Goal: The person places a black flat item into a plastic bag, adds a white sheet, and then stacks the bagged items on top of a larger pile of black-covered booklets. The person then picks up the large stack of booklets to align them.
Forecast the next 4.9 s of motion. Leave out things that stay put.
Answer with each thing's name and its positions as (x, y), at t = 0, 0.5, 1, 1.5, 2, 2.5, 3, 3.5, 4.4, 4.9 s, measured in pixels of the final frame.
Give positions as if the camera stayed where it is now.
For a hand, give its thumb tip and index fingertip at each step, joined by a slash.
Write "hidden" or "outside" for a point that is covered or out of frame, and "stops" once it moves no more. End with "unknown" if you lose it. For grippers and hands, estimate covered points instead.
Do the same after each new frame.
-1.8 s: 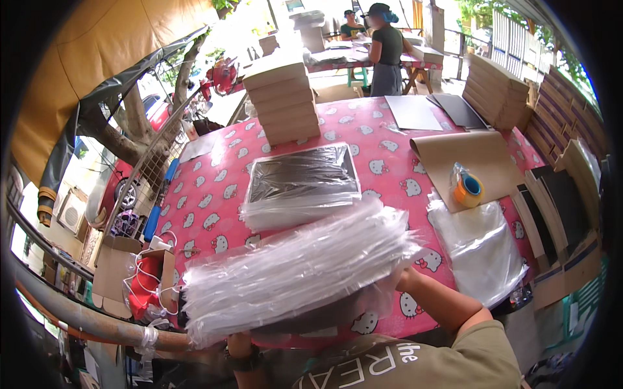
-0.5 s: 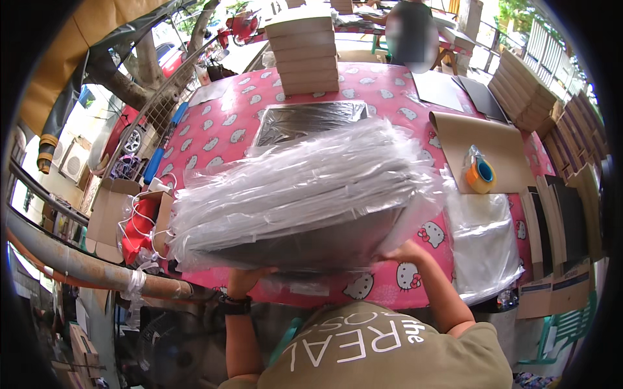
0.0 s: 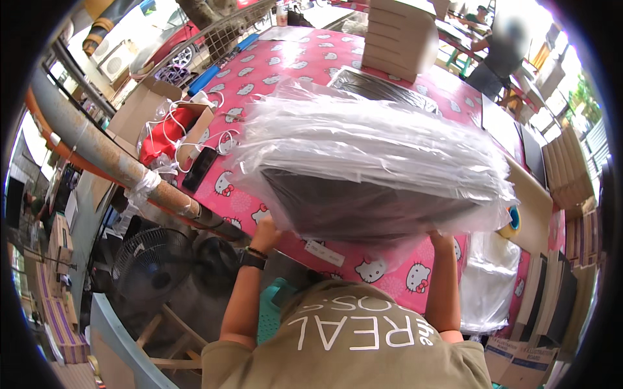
stack of black boards in clear plastic bags: (370, 175) (387, 166) (384, 165) (366, 179) (371, 183) (382, 163) (380, 165) (396, 164) (399, 168) (394, 162)
left hand: (284, 224)/(283, 220) (330, 214)/(311, 173) (330, 204)/(293, 147) (310, 169)/(309, 130) (312, 136)/(309, 126) (331, 157)/(303, 123) (340, 158)/(304, 121) (341, 188)/(319, 133) (331, 191)/(319, 156) (332, 199)/(318, 165)
right hand: (420, 227)/(423, 218) (446, 220)/(434, 209) (462, 212)/(460, 196) (486, 170)/(485, 144) (482, 178)/(485, 148) (479, 177)/(476, 160) (469, 178)/(464, 168) (480, 207)/(481, 195) (443, 217)/(440, 208) (442, 220)/(441, 215)

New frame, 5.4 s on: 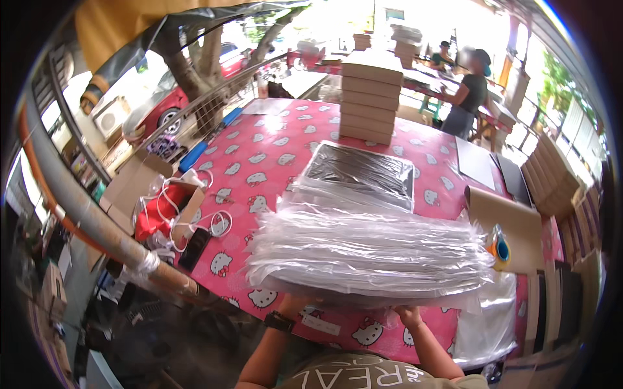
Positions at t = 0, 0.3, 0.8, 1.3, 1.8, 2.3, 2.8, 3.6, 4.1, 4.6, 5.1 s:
stack of black boards in clear plastic bags: (368, 255) (372, 227) (366, 178) (365, 176) (366, 176) (368, 176) (391, 183) stops
stack of unwrapped black boards: (567, 303) (567, 303) (567, 303) (567, 303) (567, 303) (567, 303) (567, 303) (574, 315) (539, 346) (536, 346) (549, 340)
left hand: (322, 299)/(318, 283) (326, 277)/(320, 262) (330, 176)/(322, 184) (333, 172)/(318, 178) (305, 190)/(305, 190) (309, 193)/(307, 188) (364, 259)/(361, 247) (556, 323)/(550, 324) (503, 372)/(500, 366) (537, 314)/(532, 304) (541, 318)/(537, 309)
right hand: (395, 306)/(396, 298) (398, 285)/(400, 277) (394, 190)/(394, 196) (394, 186)/(396, 202) (393, 218)/(392, 218) (392, 213)/(387, 217) (475, 312)/(472, 307) (511, 388)/(510, 385) (534, 374)/(532, 364) (523, 377)/(527, 370) (535, 380)/(536, 373)

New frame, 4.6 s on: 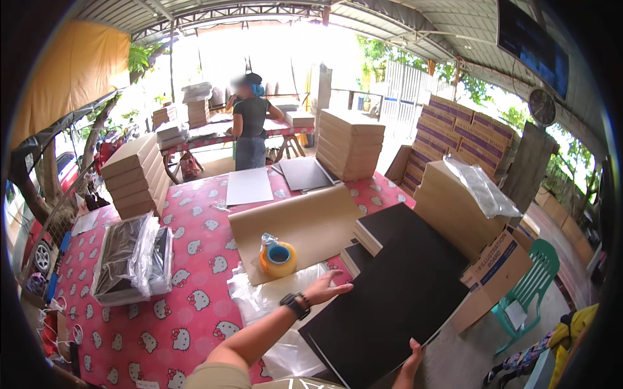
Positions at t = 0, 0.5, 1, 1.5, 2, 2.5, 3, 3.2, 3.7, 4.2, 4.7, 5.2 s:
stack of unwrapped black boards: (385, 316) (383, 308) (159, 316) (125, 321) (130, 326) (119, 319) (124, 325) (136, 326) (125, 317) (57, 317) (127, 330) (130, 338)
left hand: (351, 289)/(346, 279) (342, 296)/(345, 285) (135, 341)/(134, 328) (121, 351)/(119, 335) (125, 356)/(123, 344) (117, 348)/(114, 340) (119, 353)/(118, 342) (135, 358)/(133, 343) (153, 357)/(152, 345) unknown
right hand: (413, 343)/(419, 329) (416, 351)/(422, 335) (234, 364)/(227, 321) (168, 352)/(170, 319) (166, 352)/(171, 331) (157, 349)/(163, 327) (159, 344)/(166, 318) (162, 341)/(178, 314) (118, 331)/(131, 298) (74, 337)/(68, 292) (135, 349)/(148, 318) (188, 372)/(183, 351)

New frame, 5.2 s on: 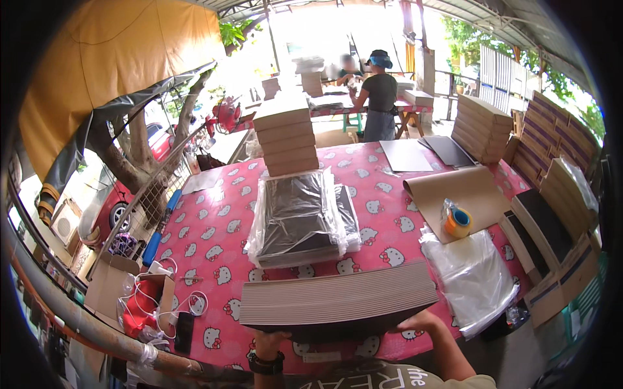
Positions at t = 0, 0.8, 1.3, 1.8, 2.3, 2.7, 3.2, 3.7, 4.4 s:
stack of unwrapped black boards: (338, 303) (373, 325) (324, 299) (279, 347) (285, 341) (268, 352) (250, 368) (251, 351) (289, 337)
left hand: (284, 331)/(279, 320) (350, 374)/(333, 321) (265, 318)/(249, 289) (221, 370)/(238, 369) (248, 381)/(256, 373) (204, 351)/(191, 356) (199, 341)/(197, 348) (200, 335)/(197, 343) (224, 364)/(232, 354)
right hand: (391, 332)/(384, 311) (367, 347)/(367, 331) (363, 353)/(357, 336) (335, 306)/(336, 300) (399, 343)/(395, 340) outside outside outside (371, 342)/(371, 329)

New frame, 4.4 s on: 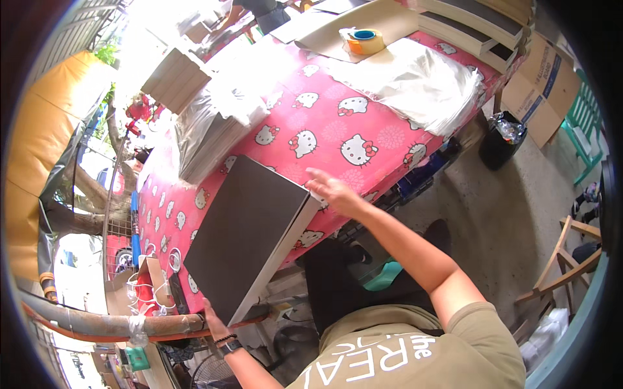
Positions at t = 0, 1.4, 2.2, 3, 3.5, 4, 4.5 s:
stack of unwrapped black boards: (251, 238) (279, 245) (246, 193) (255, 192) (255, 198) (238, 203) (230, 203)
left hand: (202, 299)/(211, 287) (222, 301)/(230, 291) (214, 241)/(216, 237) (223, 235)/(220, 227) (206, 246)/(199, 237) (170, 238)/(175, 223) (134, 212)/(137, 206)
right hand: (311, 189)/(309, 177) (344, 242)/(345, 222) (336, 207)/(333, 164) (333, 198)/(337, 148) (349, 191)/(358, 152) (293, 219)/(326, 163) (300, 231)/(313, 170)

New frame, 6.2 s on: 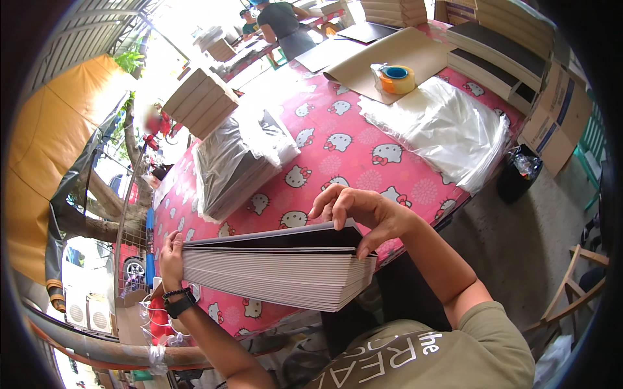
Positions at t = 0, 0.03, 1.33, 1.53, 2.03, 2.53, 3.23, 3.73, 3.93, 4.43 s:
right hand: (363, 263)/(341, 229) (363, 263)/(341, 228) (357, 255)/(340, 227) (356, 251)/(341, 225) (357, 261)/(340, 233) (358, 259)/(341, 236) (355, 254)/(343, 237) (357, 277)/(345, 233) (358, 273)/(346, 231) (356, 270)/(345, 234)

